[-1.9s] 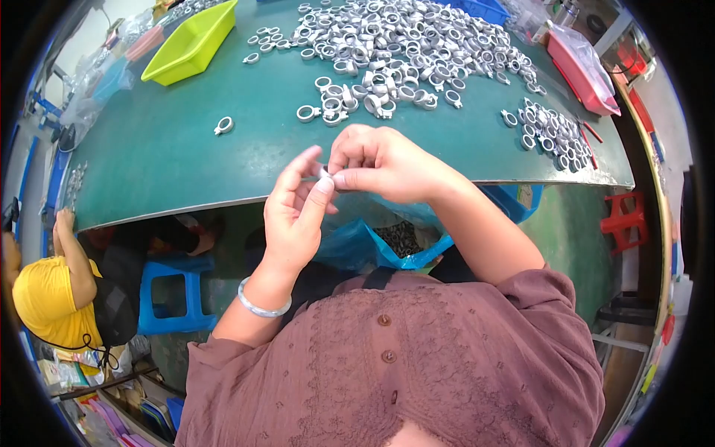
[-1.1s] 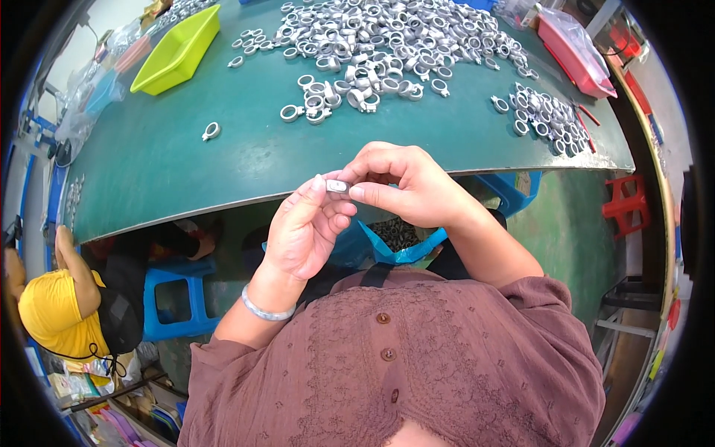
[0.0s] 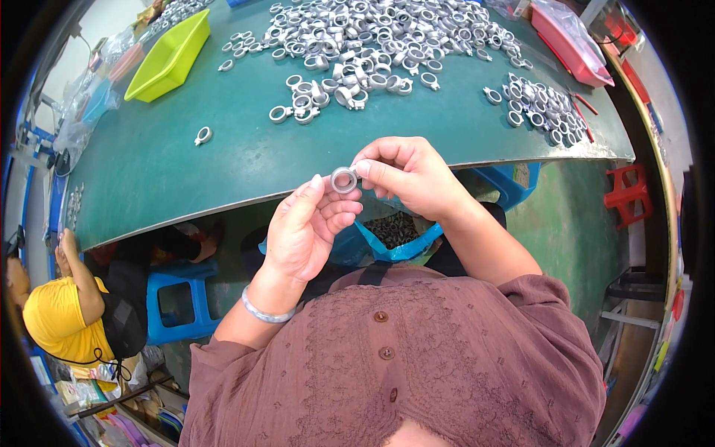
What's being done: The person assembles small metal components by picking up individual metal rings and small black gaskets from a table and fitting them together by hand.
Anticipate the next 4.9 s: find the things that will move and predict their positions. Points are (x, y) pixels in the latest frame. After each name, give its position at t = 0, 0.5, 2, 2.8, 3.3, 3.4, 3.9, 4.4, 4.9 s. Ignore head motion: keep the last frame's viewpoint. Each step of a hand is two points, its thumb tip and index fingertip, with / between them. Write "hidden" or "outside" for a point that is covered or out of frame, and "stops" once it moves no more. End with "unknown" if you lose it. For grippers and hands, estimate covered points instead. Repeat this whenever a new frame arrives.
silver metal ring clamp: (344, 180) (346, 183) (340, 193) (305, 203) (313, 198) (314, 199) (307, 192) (312, 199) (321, 207)
silver metal ring clamp: hidden hidden hidden (312, 110) (322, 158) (322, 158) (330, 169) (341, 170) (345, 172)
left hand: (312, 177)/(342, 179) (323, 183)/(341, 180) (330, 196)/(333, 178) (298, 170)/(308, 154) (304, 157)/(324, 159) (308, 156)/(325, 158) (335, 185)/(327, 148) (341, 190)/(337, 158) (318, 178)/(335, 158)
right hand: (361, 167)/(355, 173) (362, 171)/(356, 175) (358, 166)/(347, 156) (318, 118)/(321, 117) (334, 155)/(331, 163) (335, 160)/(328, 164) (349, 172)/(343, 167) (354, 162)/(348, 155) (363, 159)/(354, 155)

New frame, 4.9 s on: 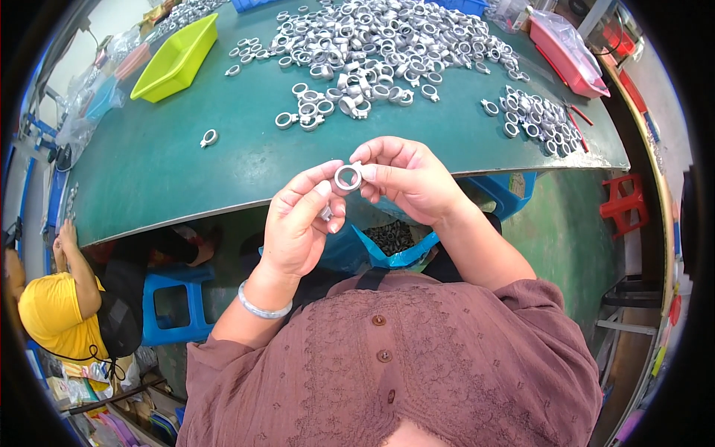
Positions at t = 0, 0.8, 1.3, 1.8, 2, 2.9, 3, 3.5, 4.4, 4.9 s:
silver metal ring clamp: (324, 211) (322, 209) (317, 216) (313, 208) (320, 209) (325, 213) (329, 213) (312, 203) (326, 214) (327, 218)
silver metal ring clamp: (347, 178) (348, 196) (314, 210) (312, 203) (318, 203) hidden hidden hidden hidden hidden
silver metal ring clamp: (307, 108) (307, 108) (310, 111) (321, 152) (327, 165) (344, 177) (347, 177) (349, 180) (322, 210) (328, 206)
silver metal ring clamp: hidden hidden hidden hidden hidden (347, 104) (347, 104) (347, 104) (345, 102) (351, 157)
left hand: (322, 183)/(338, 165) (348, 201)/(344, 173) (296, 181)/(324, 188) (303, 166)/(323, 159) (311, 166)/(332, 163) (322, 179)/(333, 179) (328, 183)/(334, 176) (338, 197)/(325, 156) (308, 181)/(332, 176) (324, 174)/(342, 171)
right hand: (366, 166)/(357, 162) (368, 183)/(359, 180) (318, 126)/(316, 111) (333, 160)/(330, 161) (339, 170)/(333, 173) (359, 169)/(349, 173) (361, 172)/(347, 167) (366, 179)/(353, 166) (347, 108)/(350, 94) (360, 160)/(356, 150)

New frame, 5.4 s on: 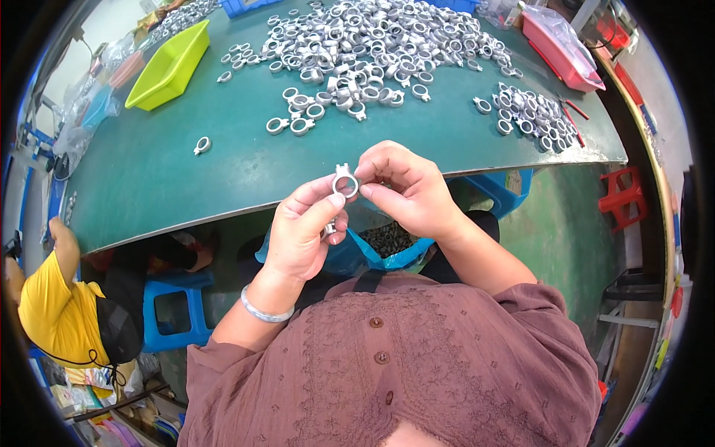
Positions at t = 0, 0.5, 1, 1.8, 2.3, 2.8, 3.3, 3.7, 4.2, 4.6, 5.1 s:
silver metal ring clamp: (345, 184) (349, 187) (347, 191) (350, 190) (353, 192) (353, 193) (358, 194) (370, 188) (393, 173) (402, 166) (390, 169)
bunch of silver ring clamps: (328, 227) (314, 217) (310, 215) (317, 219) (321, 223) (321, 226) (326, 223) (332, 215) (345, 196) stops
left hand: (338, 196)/(345, 180) (342, 205)/(346, 181) (341, 205)/(345, 179) (345, 209)/(346, 190) (353, 211)/(348, 199) (350, 210)/(347, 197) (354, 211)/(354, 199) (364, 209)/(366, 197) (376, 189)/(379, 163) (379, 183)/(383, 158) (385, 194)/(381, 156)
right hand: (367, 191)/(363, 178) (363, 191)/(354, 177) (361, 195)/(359, 185) (364, 188)/(353, 178) (363, 193)/(350, 179) (363, 193)/(350, 182) (367, 190)/(352, 182) (378, 191)/(365, 176) (398, 179)/(398, 169) (408, 173)/(403, 162) (400, 170)/(385, 157)

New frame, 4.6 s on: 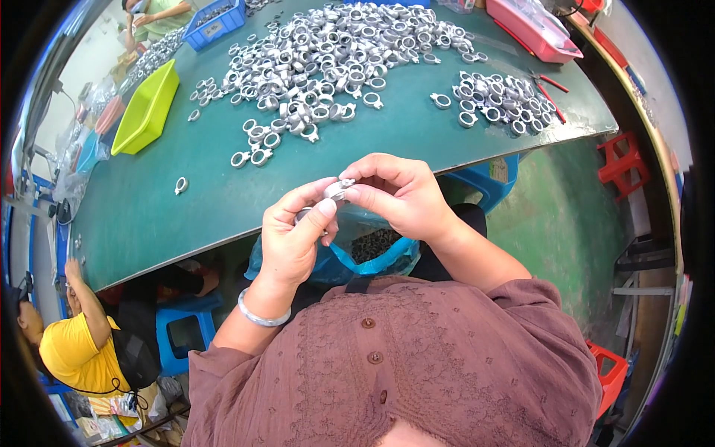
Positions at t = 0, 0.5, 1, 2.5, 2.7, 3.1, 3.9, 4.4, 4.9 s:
silver metal ring clamp: (338, 189) (328, 193) (318, 197) (295, 193) (300, 198) (309, 204) (433, 137) (440, 135) (443, 133)
bunch of silver ring clamps: (305, 216) (302, 217) (299, 218) (290, 216) (297, 223) (311, 238) (305, 250) stops
left hand: (328, 205)/(332, 180) (337, 215)/(325, 180) (330, 214)/(318, 182) (314, 205)/(302, 170) (315, 209)/(316, 177) (313, 211)/(327, 188) (312, 218)/(324, 199) (312, 223)/(321, 203) (312, 224)/(321, 207)
right hand: (352, 193)/(346, 182) (344, 191)/(330, 180) (340, 196)/(326, 183) (311, 191)/(309, 193) (320, 194)/(315, 194) (326, 201)/(316, 185) (434, 143)/(439, 136) (441, 145)/(447, 139) (442, 141)/(449, 135)

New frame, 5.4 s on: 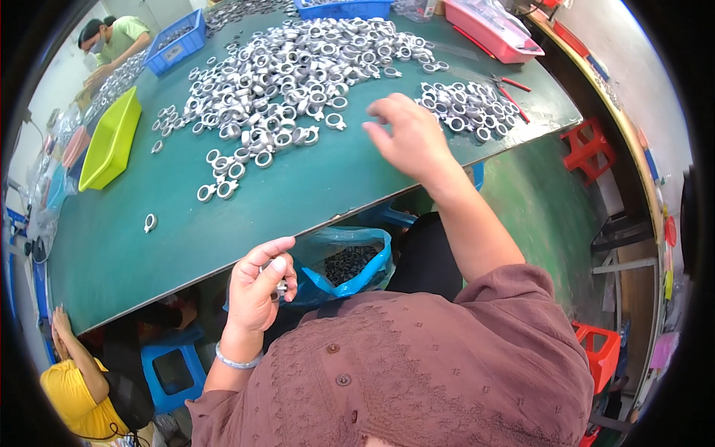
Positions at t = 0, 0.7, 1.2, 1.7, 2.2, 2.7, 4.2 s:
silver metal ring clamp: hidden (287, 185) (275, 243) (281, 241) (282, 236) (289, 239) hidden
silver metal ring clamp: hidden (307, 140) (307, 140) (307, 140) (307, 140) (307, 140) (301, 159)
left hand: (281, 258)/(289, 241) (267, 244)/(279, 225) (269, 245)/(285, 242) (273, 246)/(289, 245) (267, 246)/(281, 244) (281, 253)/(286, 236) (332, 256)/(333, 239)
right hand: (370, 126)/(375, 117) (298, 185)/(296, 175) (287, 250)/(278, 234) (290, 247)/(283, 232) (296, 224)/(288, 222) (304, 234)/(293, 227) (315, 170)/(310, 165)

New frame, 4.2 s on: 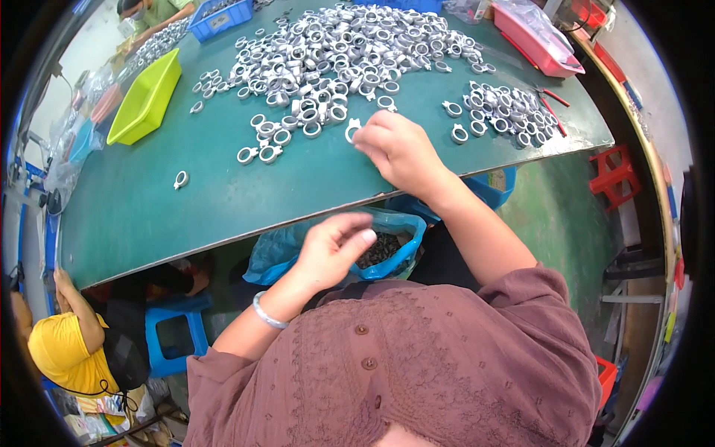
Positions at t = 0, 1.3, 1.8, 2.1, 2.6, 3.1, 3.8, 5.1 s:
silver metal ring clamp: (354, 133) (341, 201) (337, 201) (340, 204) (347, 209) (339, 215) (315, 219) (308, 232)
silver metal ring clamp: (385, 103) (385, 103) (385, 103) (385, 103) (385, 103) (385, 103) (336, 191) (335, 212)
left hand: (368, 235)/(370, 218) (331, 212)/(332, 184) (337, 219)/(317, 176) (340, 224)/(316, 175) (339, 230)/(323, 185) (335, 222)/(325, 183) (348, 213)/(331, 172) (345, 229)/(328, 188)
right hand: (365, 146)/(361, 141) (355, 209)/(353, 188) (357, 212)/(353, 193) (359, 208)/(351, 197) (360, 214)/(353, 203) (381, 161)/(376, 148) (350, 193)/(344, 193) (356, 210)/(347, 202)

